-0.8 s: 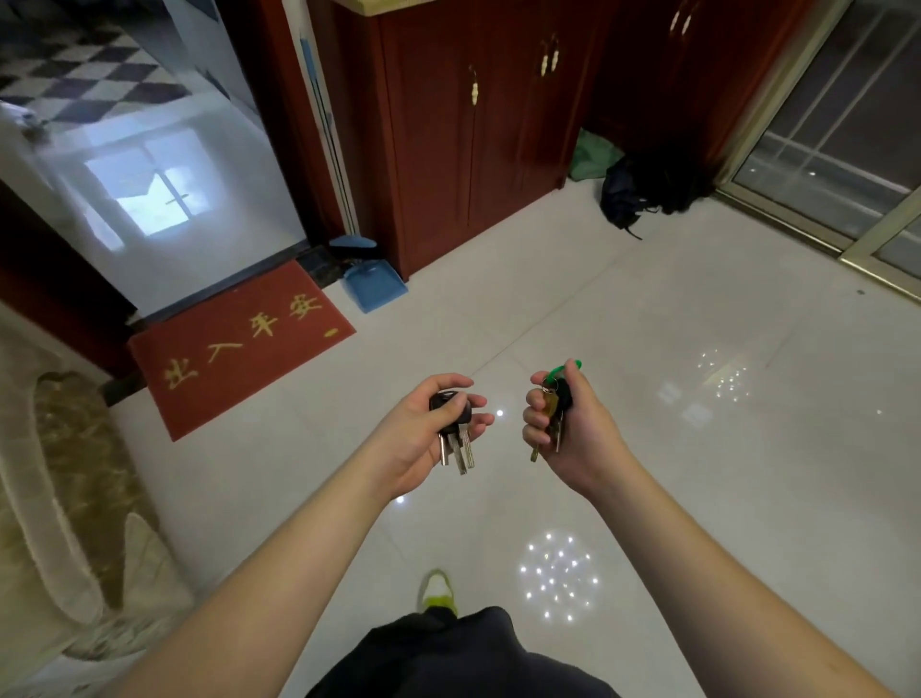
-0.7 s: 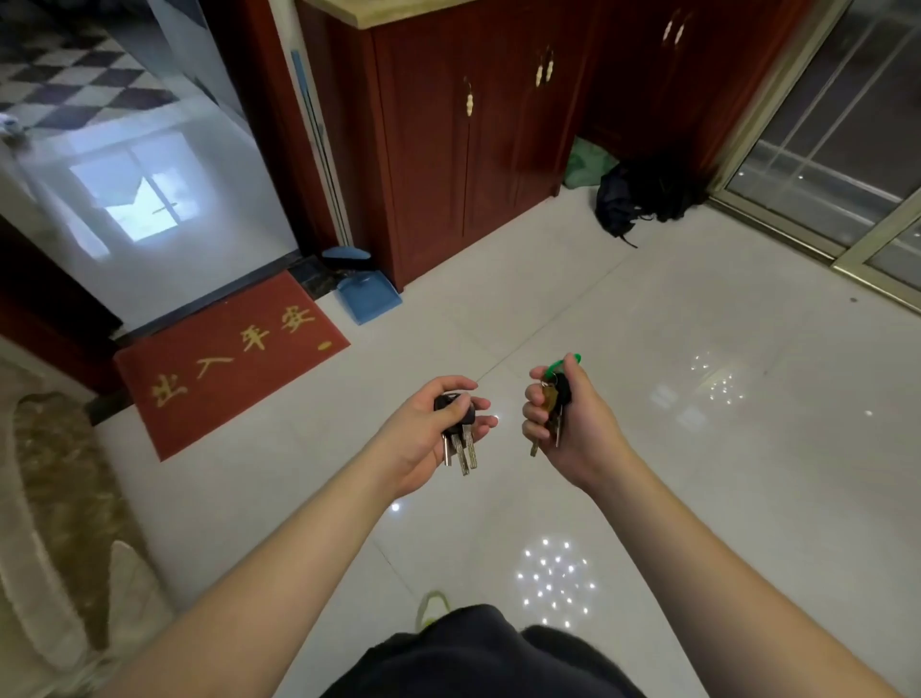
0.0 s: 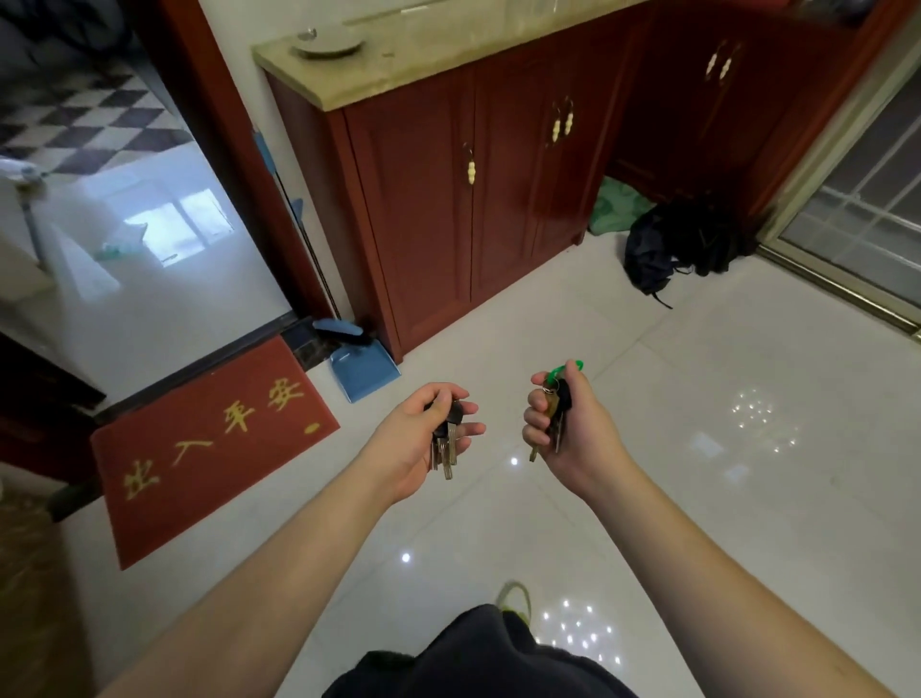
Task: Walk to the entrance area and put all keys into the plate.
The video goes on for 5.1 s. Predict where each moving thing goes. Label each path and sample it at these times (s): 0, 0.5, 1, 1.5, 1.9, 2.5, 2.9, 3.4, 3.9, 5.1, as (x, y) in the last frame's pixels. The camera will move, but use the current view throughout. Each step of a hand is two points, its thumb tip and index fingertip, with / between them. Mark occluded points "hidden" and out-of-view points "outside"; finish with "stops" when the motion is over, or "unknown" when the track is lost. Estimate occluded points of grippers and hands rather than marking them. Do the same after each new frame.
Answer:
bunch of black-headed keys: (446, 433) (429, 249) (379, 121) (384, 41) (366, 0) outside outside outside (318, 10) outside
bunch of keys with green tag: (555, 402) (507, 255) (454, 158) (434, 79) (409, 37) (351, 18) (334, 12) (327, 34) (329, 41) (349, 21)
left hand: (448, 391)/(470, 396) (426, 256)/(445, 251) (384, 146)/(400, 139) (381, 78)/(390, 65) (357, 33)/(361, 30) (308, 21)/(315, 14) (317, 32)/(322, 25) (322, 31)/(315, 24) (318, 39)/(313, 31) (342, 10)/(338, 9)
right hand: (564, 362)/(533, 383) (509, 224)/(488, 242) (455, 131)/(438, 151) (431, 54)/(417, 72) (404, 15)/(393, 28) (344, 14)/(333, 16) (323, 7)/(326, 14) (327, 29)/(326, 28) (327, 34)/(329, 38) (338, 9)/(334, 8)

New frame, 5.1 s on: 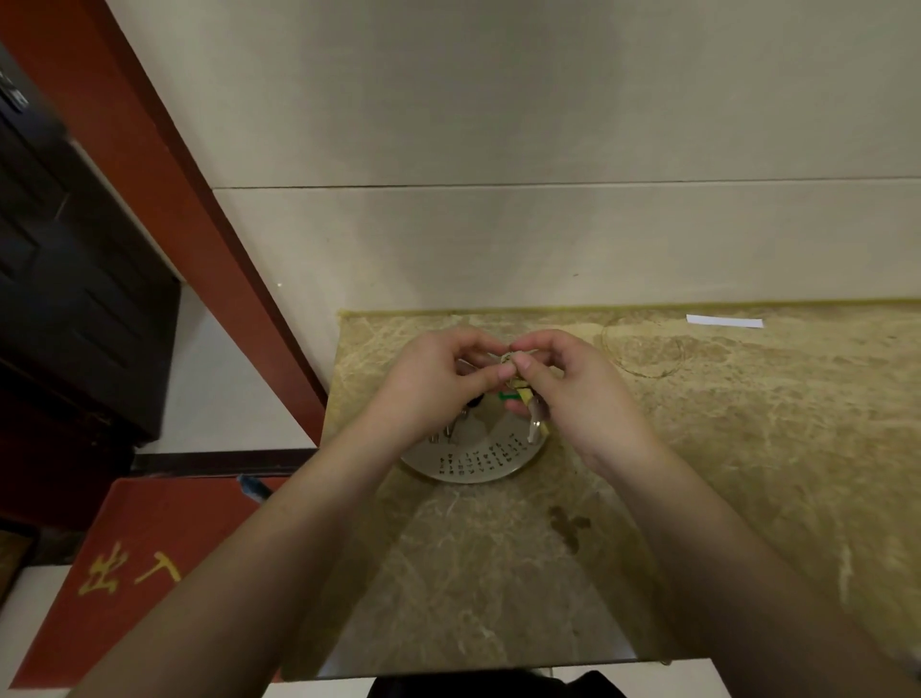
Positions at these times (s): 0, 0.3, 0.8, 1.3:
bunch of keys with green tag: (521, 393) (521, 383) (500, 402) (491, 409)
left hand: (516, 370)/(513, 353) (508, 358)/(502, 358) (496, 368)/(499, 366) (501, 368)/(501, 367)
right hand: (514, 354)/(506, 345) (537, 341)/(517, 333) (534, 373)/(510, 344) (539, 361)/(512, 342)

